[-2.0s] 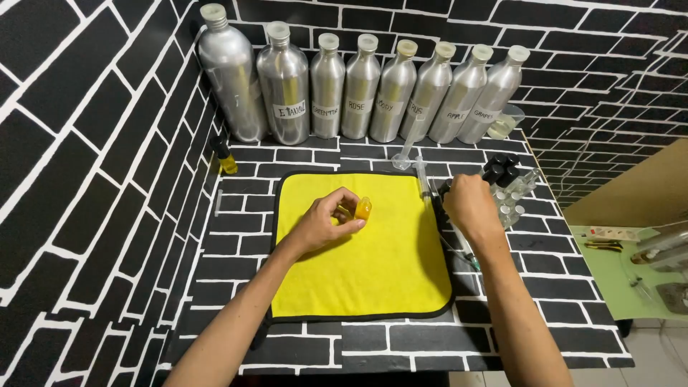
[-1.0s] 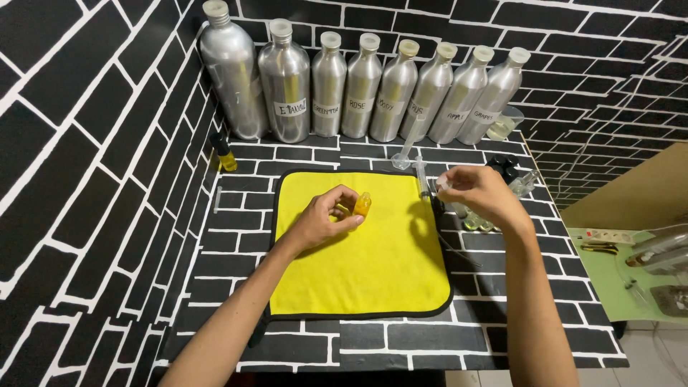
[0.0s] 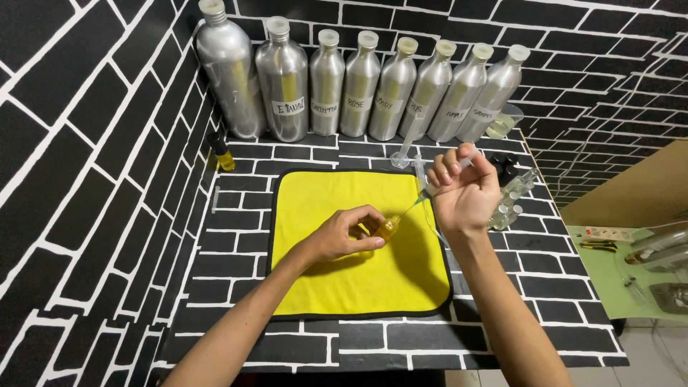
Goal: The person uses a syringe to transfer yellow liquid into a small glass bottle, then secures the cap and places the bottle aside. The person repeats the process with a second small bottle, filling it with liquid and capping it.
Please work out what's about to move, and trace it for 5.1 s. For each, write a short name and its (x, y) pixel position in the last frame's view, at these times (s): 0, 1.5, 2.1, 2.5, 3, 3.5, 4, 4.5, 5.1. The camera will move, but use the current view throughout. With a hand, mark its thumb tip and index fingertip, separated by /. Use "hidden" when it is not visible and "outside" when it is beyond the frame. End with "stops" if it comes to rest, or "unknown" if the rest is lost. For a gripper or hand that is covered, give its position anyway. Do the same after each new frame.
small glass bottle of yellow liquid: (387, 228) (397, 237) (398, 239) (397, 241) (393, 236) (392, 238) (392, 240) (393, 240) (397, 238)
clear syringe with green needle hub: (445, 177) (432, 189) (433, 190) (435, 190) (443, 185) (459, 189) (459, 191) (458, 192) (437, 185)
left hand: (385, 245)/(385, 228) (389, 250)/(391, 236) (389, 253)/(393, 238) (390, 255)/(395, 240) (386, 250)/(391, 236) (386, 253)/(391, 238) (385, 254)/(391, 238) (386, 253)/(391, 237) (391, 248)/(402, 235)
right hand: (480, 156)/(466, 153) (455, 159)/(439, 164) (462, 157)/(439, 169) (471, 160)/(441, 170) (500, 159)/(454, 178) (500, 154)/(476, 186) (498, 157)/(479, 190) (496, 158)/(479, 189) (461, 155)/(441, 159)

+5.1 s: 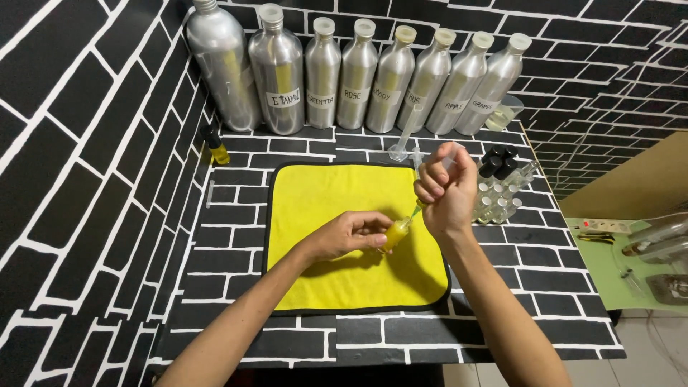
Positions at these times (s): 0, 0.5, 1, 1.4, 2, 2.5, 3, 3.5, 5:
clear syringe with green needle hub: (436, 180) (434, 183) (434, 185) (434, 185) (449, 182) (459, 186) (458, 186) (458, 186) (437, 182)
left hand: (390, 244)/(400, 230) (396, 246)/(403, 238) (396, 246)/(402, 240) (393, 248)/(402, 237) (390, 253)/(400, 235) (387, 255)/(398, 236) (385, 254)/(397, 235) (385, 255)/(396, 236) (400, 254)/(397, 233)
right hand: (460, 149)/(441, 153) (459, 149)/(431, 150) (459, 154)/(437, 153) (460, 153)/(431, 157) (506, 149)/(464, 178) (500, 147)/(475, 186) (496, 149)/(477, 188) (493, 150)/(477, 184) (458, 150)/(435, 152)

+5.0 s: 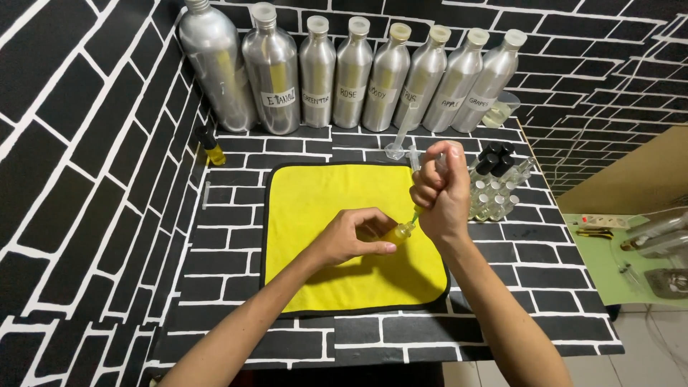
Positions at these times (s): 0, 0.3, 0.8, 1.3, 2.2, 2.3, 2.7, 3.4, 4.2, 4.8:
clear syringe with green needle hub: (433, 181) (435, 180) (436, 183) (442, 177) (458, 184) (458, 184) (458, 184) (444, 177) (429, 183) (428, 183)
right hand: (454, 147)/(430, 150) (460, 151)/(436, 150) (464, 148)/(442, 147) (484, 142)/(450, 148) (496, 143)/(476, 177) (495, 143)/(476, 177) (492, 146)/(477, 179) (481, 152)/(454, 155) (450, 154)/(419, 157) (452, 154)/(422, 155)

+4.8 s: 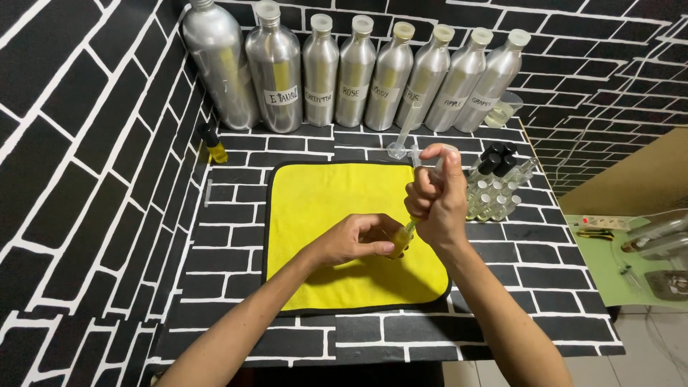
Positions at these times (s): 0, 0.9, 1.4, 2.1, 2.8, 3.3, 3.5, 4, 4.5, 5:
clear syringe with green needle hub: (431, 183) (436, 180) (461, 181) (467, 184) (468, 186) (460, 177) (450, 178) (433, 181) stops
right hand: (455, 153)/(425, 154) (473, 147)/(439, 151) (509, 138)/(481, 178) (507, 143)/(488, 180) (506, 146)/(492, 181) (506, 150)/(478, 163) (481, 157)/(460, 158) (454, 149)/(428, 157) (452, 154)/(422, 158) (462, 150)/(431, 153)

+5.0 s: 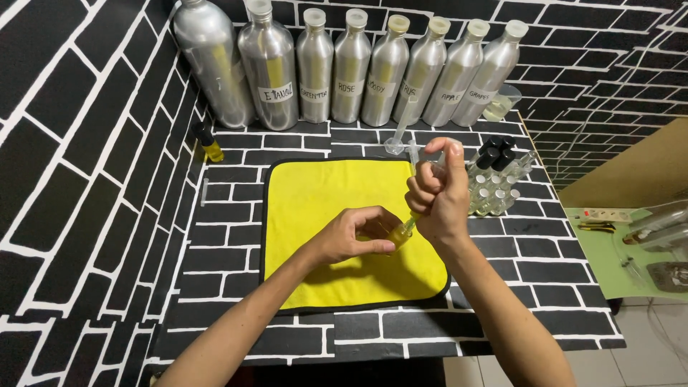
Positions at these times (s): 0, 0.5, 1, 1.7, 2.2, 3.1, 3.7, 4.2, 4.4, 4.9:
clear syringe with green needle hub: (432, 181) (437, 183) (433, 184) (458, 179) (463, 181) (464, 182) (463, 181) (436, 171) (426, 175) (418, 179)
right hand: (458, 145)/(427, 148) (476, 146)/(450, 156) (460, 144)/(434, 165) (508, 136)/(476, 177) (509, 140)/(481, 178) (503, 142)/(485, 178) (499, 144)/(484, 177) (462, 152)/(434, 151) (447, 154)/(422, 152) (436, 154)/(411, 149)

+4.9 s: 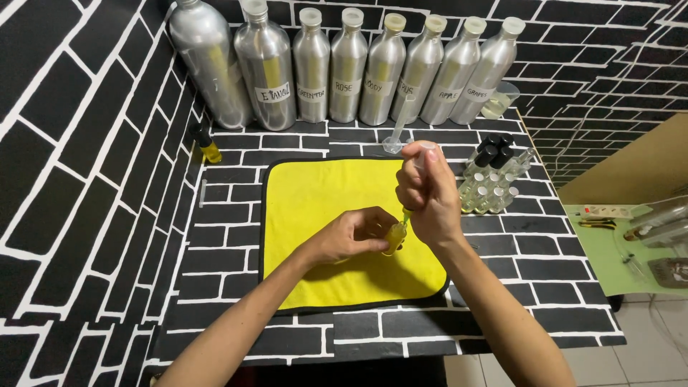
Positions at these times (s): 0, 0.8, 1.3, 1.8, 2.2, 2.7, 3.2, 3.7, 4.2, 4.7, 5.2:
small glass bottle of yellow liquid: (394, 238) (396, 240) (396, 241) (394, 234) (388, 224) (391, 229) (392, 234) stops
clear syringe with green needle hub: (416, 178) (421, 183) (423, 183) (432, 177) (428, 168) (456, 172) (461, 176) (461, 177) (460, 177) (462, 178) hidden
left hand: (392, 250)/(399, 230) (393, 253)/(401, 231) (394, 255)/(400, 233) (393, 250)/(392, 227) (387, 240)/(386, 216) (387, 243)/(393, 221) (387, 247)/(395, 227) stops
right hand: (433, 153)/(408, 149) (443, 154)/(413, 144) (446, 156)/(415, 143) (459, 143)/(431, 132) (478, 140)/(431, 148) (502, 129)/(472, 169) (500, 134)/(478, 172) (498, 137)/(483, 173) stops

